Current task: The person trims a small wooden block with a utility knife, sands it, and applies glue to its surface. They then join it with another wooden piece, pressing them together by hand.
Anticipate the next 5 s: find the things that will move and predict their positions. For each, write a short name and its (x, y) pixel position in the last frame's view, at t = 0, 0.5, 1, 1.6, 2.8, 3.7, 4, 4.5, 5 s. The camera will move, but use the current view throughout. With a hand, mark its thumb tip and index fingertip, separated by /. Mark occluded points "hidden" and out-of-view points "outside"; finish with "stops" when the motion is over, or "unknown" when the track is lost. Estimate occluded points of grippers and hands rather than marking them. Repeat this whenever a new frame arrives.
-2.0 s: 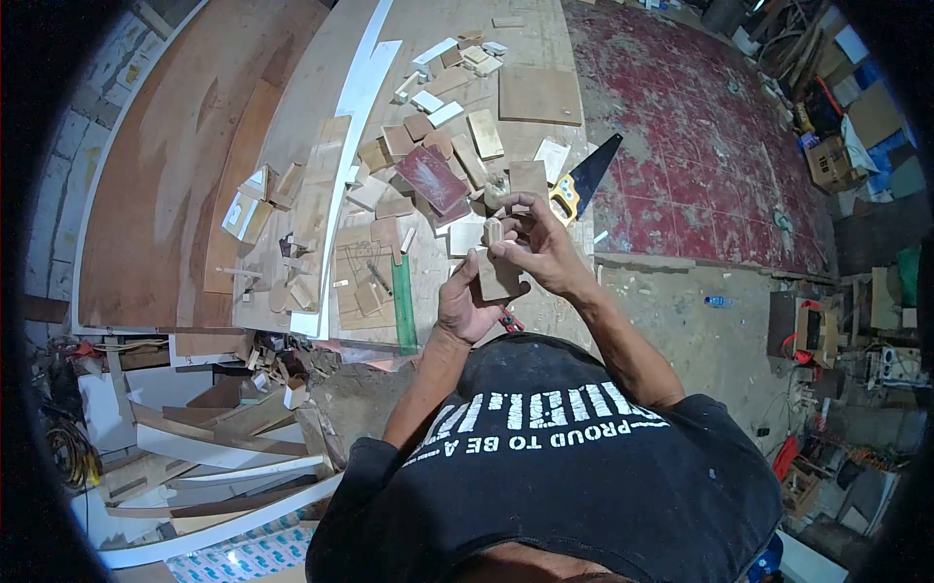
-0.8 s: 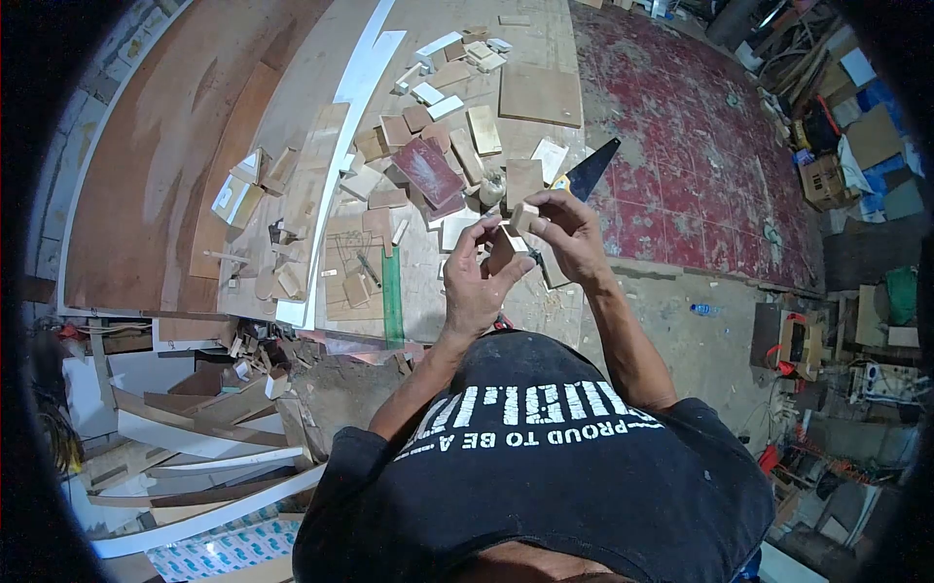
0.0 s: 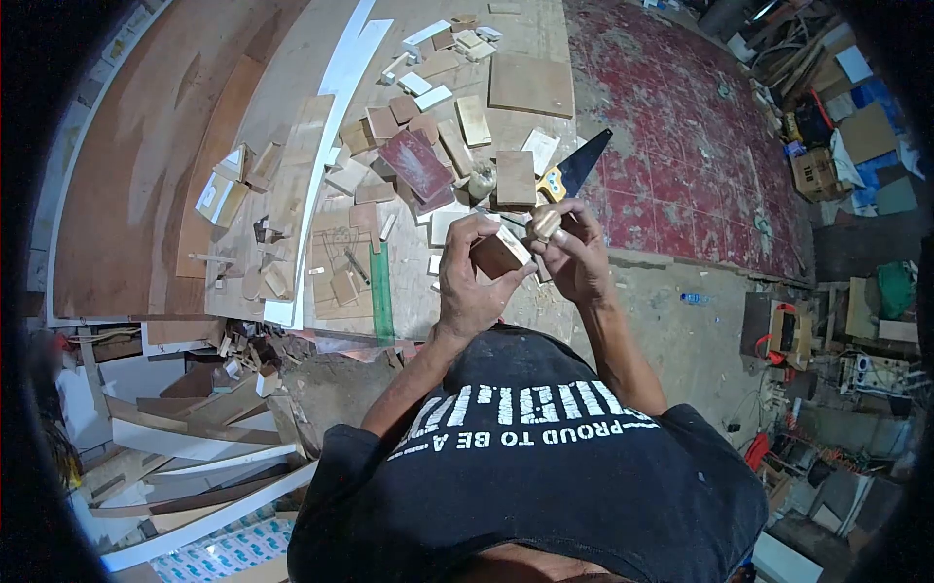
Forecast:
larger brown plywood block: (501, 254) (507, 262) (504, 269) (479, 337) (472, 223) hidden hidden hidden hidden
small pale wooden block: (544, 223) (530, 232) (521, 243) (516, 295) hidden hidden hidden hidden hidden
left hand: (526, 267)/(493, 226) (533, 276)/(502, 234) (537, 280)/(508, 238) (475, 310)/(478, 308) (479, 206)/(472, 197) (470, 224)/(466, 224) (468, 217)/(467, 221) (476, 215)/(471, 211) (470, 223)/(470, 226)
right hand: (551, 242)/(549, 218) (546, 235)/(533, 212) (536, 247)/(528, 224) (522, 296)/(515, 283) (495, 177)/(488, 166) (482, 176)/(488, 179) (493, 180)/(494, 185) (505, 169)/(506, 175) (486, 175)/(498, 177)

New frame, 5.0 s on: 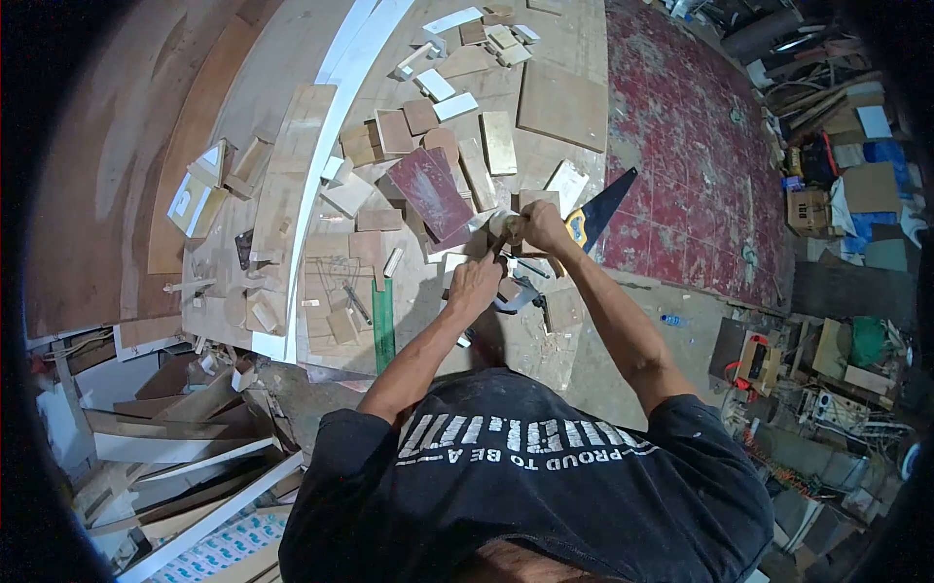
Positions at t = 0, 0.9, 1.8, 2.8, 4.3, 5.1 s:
larger brown plywood block: hidden hidden (524, 356) (512, 383) (516, 374) (496, 393)
small pale wooden block: hidden hidden (522, 282) (503, 309) (504, 301) (512, 321)
white glue applicator stick: (518, 220) (538, 238) (563, 348) (595, 403) (565, 379) (546, 390)
left hand: (491, 276)/(489, 277) (501, 271)/(506, 255) (524, 303)/(516, 272) (505, 334)/(505, 297) (505, 323)/(502, 294) (496, 321)/(511, 327)
right hand: (513, 223)/(524, 224) (560, 250)/(564, 252) (593, 363)/(595, 346) (633, 414)/(638, 418) (596, 400)/(597, 385) (578, 418)/(586, 420)

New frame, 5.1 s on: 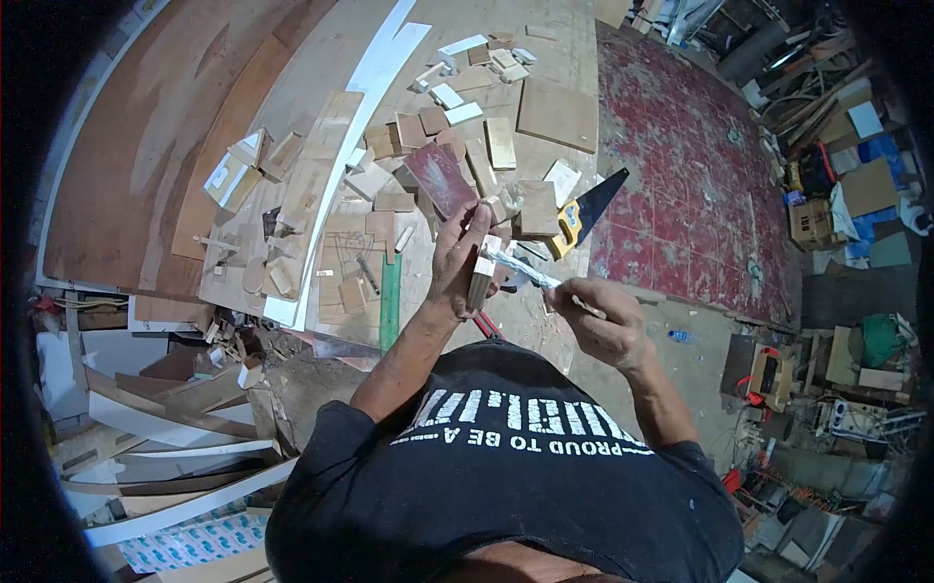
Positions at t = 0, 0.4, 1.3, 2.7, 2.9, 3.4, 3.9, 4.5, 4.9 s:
larger brown plywood block: (480, 281) (491, 259) (489, 225) (475, 214) (477, 218) (482, 222) (483, 221) (482, 244) (486, 247)
small pale wooden block: (493, 208) (472, 189) (437, 189) (419, 167) (422, 170) (428, 173) (431, 182) (459, 173) (470, 175)
white glue applicator stick: (525, 271) (555, 246) (518, 261) (519, 242) (516, 242) (527, 245) (514, 253) (535, 235) (537, 251)
left hand: (479, 204)/(493, 219) (471, 196)/(479, 195) (452, 195)/(421, 183) (435, 176)/(414, 165) (435, 178)/(416, 165) (439, 180)/(421, 167) (443, 188)/(418, 174) (458, 181)/(457, 172) (470, 185)/(475, 176)
right hand: (560, 305)/(567, 304) (587, 284)/(588, 271) (532, 313)/(538, 295) (552, 286)/(555, 270) (550, 283)/(553, 266) (557, 287)/(560, 268) (541, 298)/(543, 284) (576, 262)/(573, 246) (582, 275)/(575, 262)

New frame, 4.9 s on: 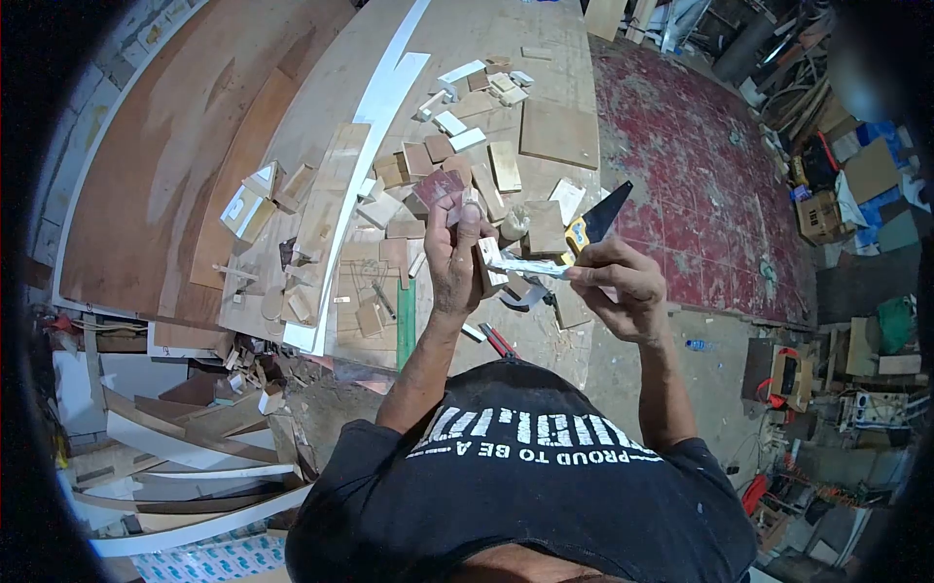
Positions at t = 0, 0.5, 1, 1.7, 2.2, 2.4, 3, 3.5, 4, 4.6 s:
larger brown plywood block: (489, 267) (471, 281) (480, 287) (473, 285) (470, 286) (469, 285) (478, 286) (450, 268) (499, 277) (495, 282)
small pale wooden block: (470, 200) (492, 218) (510, 223) (500, 221) (495, 222) (492, 222) (502, 222) (466, 225) hidden hidden
white glue applicator stick: (536, 267) (568, 238) (546, 243) (545, 242) (538, 244) (537, 242) (514, 230) (558, 210) (531, 214) hidden
left hand: (470, 209)/(475, 200) (470, 221)/(496, 217) (486, 230)/(508, 218) (474, 233)/(495, 212) (475, 239)/(488, 209) (470, 236)/(485, 205) (479, 233)/(492, 208) (453, 231)/(459, 219) (516, 260)/(514, 228) (501, 258)/(502, 241)
right hand: (580, 287)/(572, 274) (601, 267)/(596, 254) (572, 279)/(575, 263) (577, 280)/(574, 263) (572, 276)/(569, 263) (563, 276)/(564, 260) (542, 269)/(546, 254) (586, 240)/(586, 215) (543, 216)/(547, 215) (521, 230)/(520, 229)

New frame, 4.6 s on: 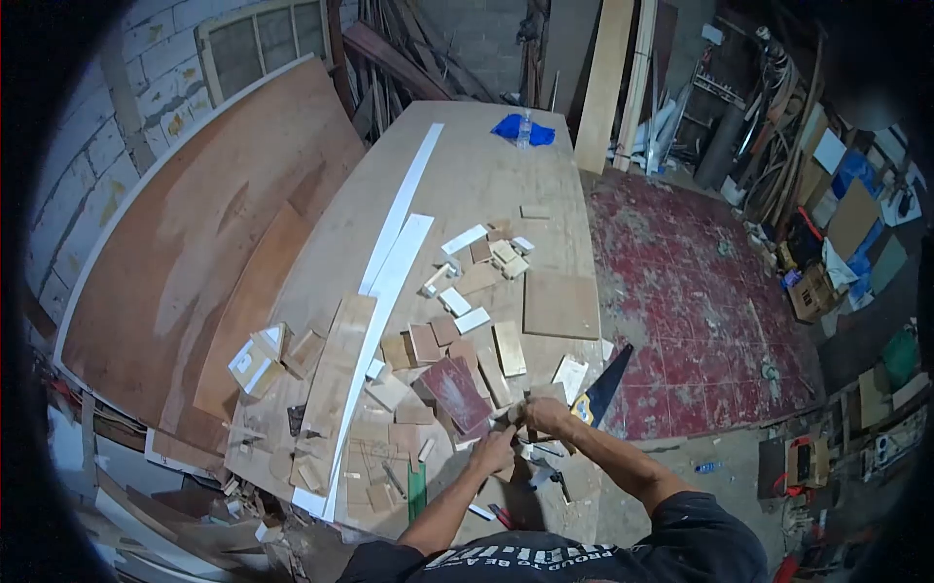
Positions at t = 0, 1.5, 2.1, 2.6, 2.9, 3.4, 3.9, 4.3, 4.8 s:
larger brown plywood block: (504, 471) (499, 471) (486, 476) (506, 469) (508, 472) (510, 469) (508, 468) (492, 456) (499, 493)
small pale wooden block: hidden hidden hidden hidden hidden hidden hidden (514, 423) (527, 450)
white glue applicator stick: hidden (535, 401) (514, 413) hidden hidden hidden (552, 403) (568, 410) (556, 457)
left hand: (509, 449)/(509, 431) (499, 454)/(514, 419) (487, 458)/(501, 419) (506, 453)/(516, 419) (508, 455)/(508, 440) (509, 452)/(517, 417) (513, 456)/(523, 412) (508, 424)/(515, 417) (513, 455)/(526, 439)
right hand: (527, 420)/(526, 417) (540, 392)/(543, 399) (519, 409)/(522, 416) (541, 417)/(540, 409) (531, 417)/(530, 416) (530, 407)/(542, 404) (566, 390)/(570, 400) (596, 420)/(588, 419) (585, 476)/(579, 466)

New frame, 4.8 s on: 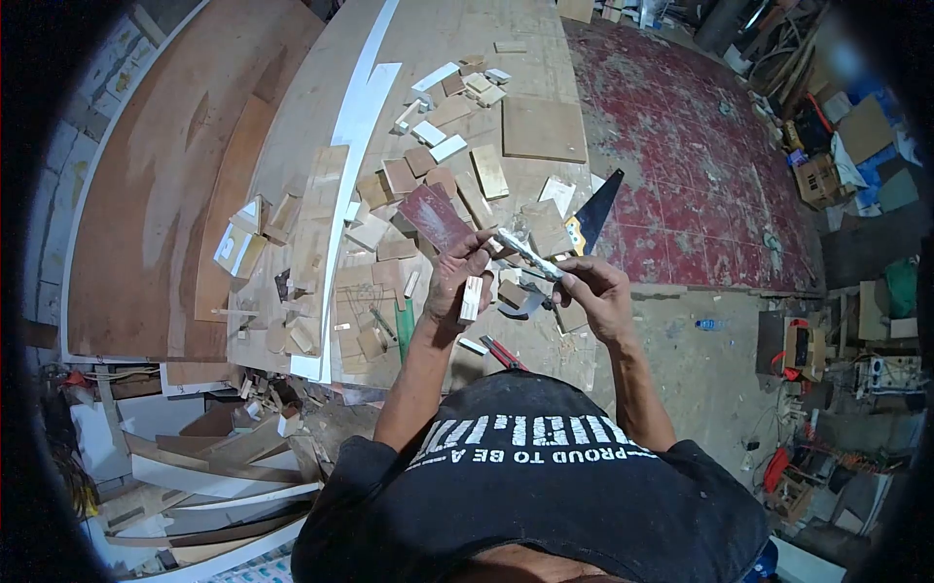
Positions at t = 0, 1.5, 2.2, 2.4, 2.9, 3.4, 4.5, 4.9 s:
larger brown plywood block: (470, 299) (490, 325) (505, 328) (522, 330) (513, 309) (515, 315) (478, 323) (489, 320)
small pale wooden block: (496, 245) (512, 265) (513, 265) (513, 268) (510, 259) (511, 258) (486, 256) (484, 251)
white glue applicator stick: (531, 255) (547, 276) (546, 255) (537, 262) (552, 268) (530, 263) (512, 262) (509, 259)
left hand: (480, 250)/(495, 234) (496, 275)/(507, 255) (511, 278)/(507, 256) (520, 286)/(509, 257) (502, 270)/(504, 250) (508, 276)/(514, 257) (486, 274)/(492, 253) (491, 270)/(493, 247)
right hand: (566, 277)/(559, 267) (583, 314)/(585, 299) (569, 306)/(573, 300) (552, 314)/(555, 306) (564, 321)/(570, 308) (538, 322)/(537, 315) (552, 307)/(541, 286) (549, 308)/(542, 285)

